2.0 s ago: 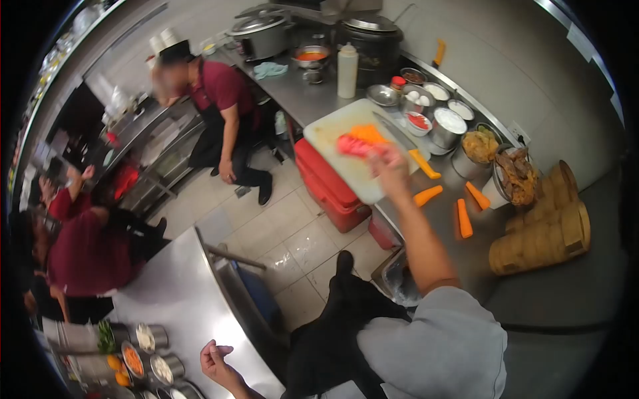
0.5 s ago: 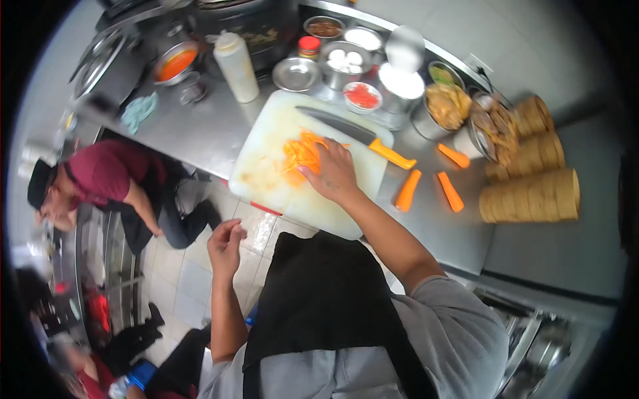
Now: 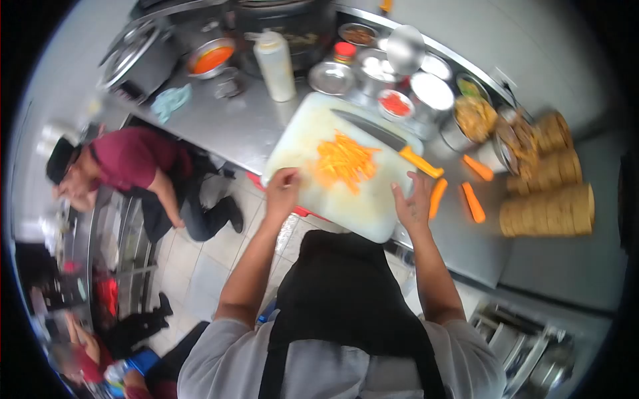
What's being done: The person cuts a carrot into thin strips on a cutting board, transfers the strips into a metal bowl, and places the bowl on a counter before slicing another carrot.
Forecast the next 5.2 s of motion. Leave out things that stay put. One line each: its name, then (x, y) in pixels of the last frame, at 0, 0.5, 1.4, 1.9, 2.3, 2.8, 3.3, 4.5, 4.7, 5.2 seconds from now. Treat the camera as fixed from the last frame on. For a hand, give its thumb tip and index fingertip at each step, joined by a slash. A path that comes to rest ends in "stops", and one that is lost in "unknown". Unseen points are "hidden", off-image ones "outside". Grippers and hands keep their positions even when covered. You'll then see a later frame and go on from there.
deep metal bowl: hidden outside outside outside (323, 232) (336, 185) (308, 198) (311, 237) (315, 235) (315, 231)
pile of thin carrot strips: (345, 161) (333, 163) (332, 155) (333, 152) (355, 154) (338, 190) (309, 205) (313, 240) (316, 237) (317, 233)
left hand: (298, 173)/(297, 169) (285, 287)/(279, 283) outside outside (299, 252)/(300, 250) (319, 198)/(319, 204) (284, 213)/(285, 214) (296, 242)/(296, 249) (302, 241)/(300, 248) (300, 237)/(300, 244)
right hand: (394, 185)/(410, 174) (313, 174)/(331, 139) (324, 168)/(328, 141) (331, 155)/(325, 141) (355, 145)/(349, 129) (328, 179)/(323, 157) (360, 170)/(365, 148) (307, 232)/(301, 227) (320, 226)/(316, 216) (312, 208)/(311, 199)

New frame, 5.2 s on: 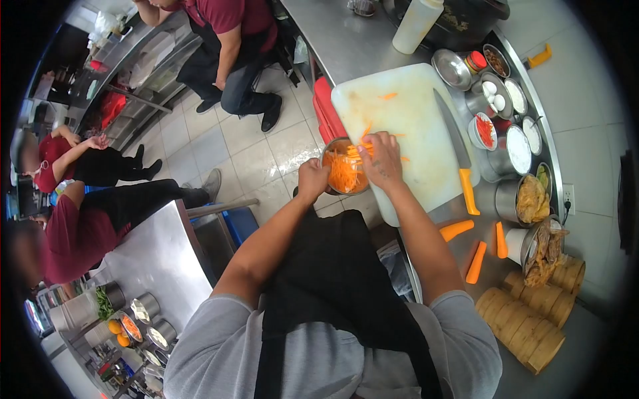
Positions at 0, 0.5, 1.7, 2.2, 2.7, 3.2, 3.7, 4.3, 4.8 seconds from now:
deep metal bowl: (346, 167) (346, 171) (335, 161) (327, 150) (328, 152) (305, 175) (304, 96) (353, 39) (362, 45)
pile of thin carrot strips: (344, 172) (344, 176) (332, 167) (325, 155) (326, 159) (305, 183) (302, 107) (351, 42) (365, 50)
peeled carrot: (456, 230) (456, 230) (456, 230) hidden hidden hidden hidden (457, 229) (440, 216)
left hand: (327, 163)/(322, 169) (326, 169)/(320, 175) (315, 160)/(309, 165) (307, 151)/(301, 157) (306, 151)/(302, 154) (282, 180)/(283, 187) (262, 112)/(264, 120) (330, 37)/(330, 39) (361, 71)/(358, 76)
right hand: (361, 145)/(366, 138) (396, 154)/(399, 156) (372, 147)/(375, 146) (385, 104)/(378, 97) (364, 105)/(361, 97) (321, 203)/(315, 186) (359, 154)/(363, 155) (453, 222)/(461, 230) (439, 225)/(444, 221)

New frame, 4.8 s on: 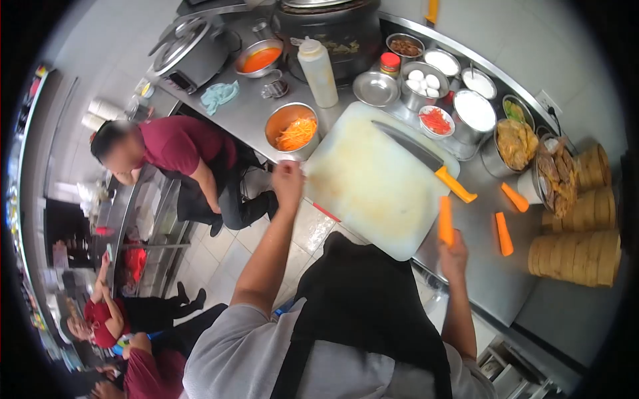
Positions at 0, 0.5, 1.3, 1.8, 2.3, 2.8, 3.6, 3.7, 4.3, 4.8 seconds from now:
peeled carrot: (445, 220) (355, 179) (361, 166) (359, 163) (360, 161) (358, 161) stops
yellow-handled chef's knife: (427, 160) (427, 159) (416, 200) (414, 211) (386, 183) (400, 199) (382, 184) (378, 172) (376, 174) (386, 197)
left hand: (301, 160)/(301, 165) (377, 195)/(376, 178) (369, 178)/(371, 169) (370, 183)/(372, 172) (370, 181)/(373, 170) (369, 182)/(374, 171) stops
right hand: (441, 236)/(445, 228) (444, 181)/(446, 163) (425, 222)/(432, 221) (425, 232)/(433, 232) (400, 202)/(405, 204) (414, 222)/(420, 222) (391, 203)/(396, 206) (386, 193)/(392, 196) (385, 197)/(391, 200) (391, 216)/(396, 220)

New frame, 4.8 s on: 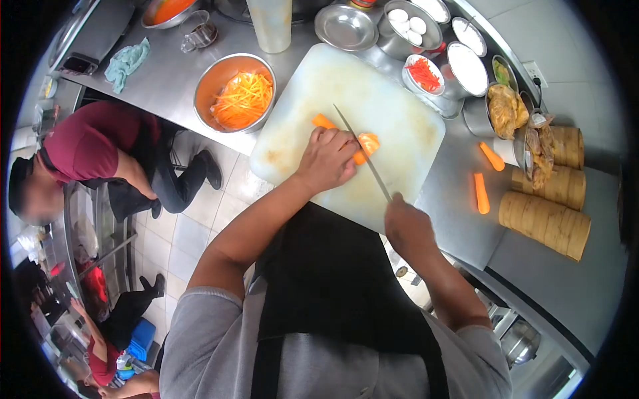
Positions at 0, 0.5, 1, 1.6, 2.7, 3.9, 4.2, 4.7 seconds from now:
yellow-handled chef's knife: (376, 176) (378, 181) (361, 146) (372, 162) (367, 157) (372, 165) (363, 148) (356, 142)
left hand: (349, 158)/(355, 147) (348, 156)/(354, 146) (347, 155)/(351, 142) (345, 150)/(348, 135) (345, 154)/(353, 146) stops
right hand: (385, 200)/(390, 202) (391, 209)/(396, 210) (370, 168)/(375, 168) (382, 182)/(387, 185) (386, 183)/(389, 181) (383, 186)/(389, 188) (377, 172)/(385, 175) (368, 166)/(375, 167)

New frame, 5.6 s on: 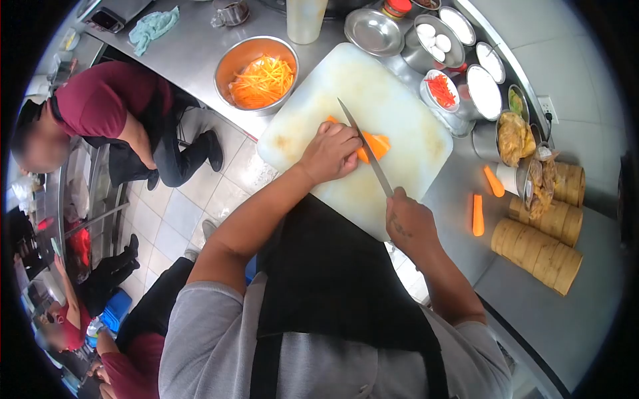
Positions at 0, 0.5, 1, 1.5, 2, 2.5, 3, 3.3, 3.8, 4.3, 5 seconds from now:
yellow-handled chef's knife: (379, 174) (374, 160) (368, 146) (359, 140) (372, 164) (356, 139) (363, 155) (363, 155) (371, 161) (357, 139) (357, 141)
right hand: (389, 197)/(395, 199) (384, 186)/(391, 189) (377, 172)/(383, 177) (367, 168)/(373, 172) (377, 187)/(385, 190) (366, 165)/(374, 168) (372, 149)/(385, 152) (372, 166)/(386, 165) (381, 184)/(387, 189) (365, 166)/(371, 171) (365, 167)/(370, 171)

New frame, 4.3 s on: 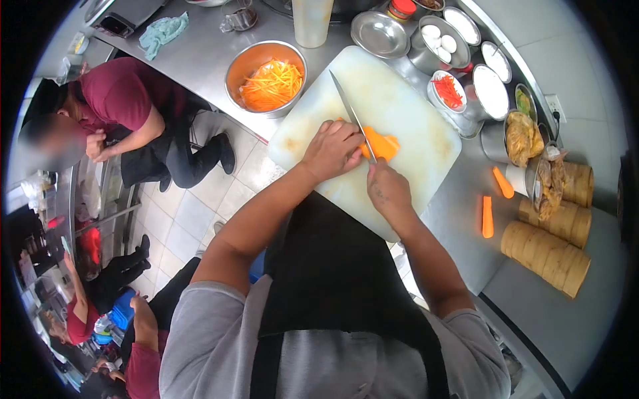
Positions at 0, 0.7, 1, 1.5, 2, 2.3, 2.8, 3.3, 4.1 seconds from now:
yellow-handled chef's knife: (365, 141) (365, 142) (374, 154) (370, 146) (369, 148) (371, 147) (362, 135) (361, 141) (358, 134)
left hand: (357, 149)/(361, 140) (356, 146)/(360, 138) (355, 147)/(359, 139) (354, 146)/(358, 137) (355, 143)/(359, 136) (354, 145)/(358, 136) (353, 143)/(356, 135) (352, 142)/(355, 134) (348, 139)/(351, 131)
right hand: (373, 167)/(380, 172) (373, 168)/(379, 172) (383, 176)/(390, 182) (376, 166)/(384, 172) (376, 173)/(382, 177) (380, 168)/(387, 176) (369, 158)/(377, 165) (368, 168)/(376, 172) (365, 159)/(374, 165)

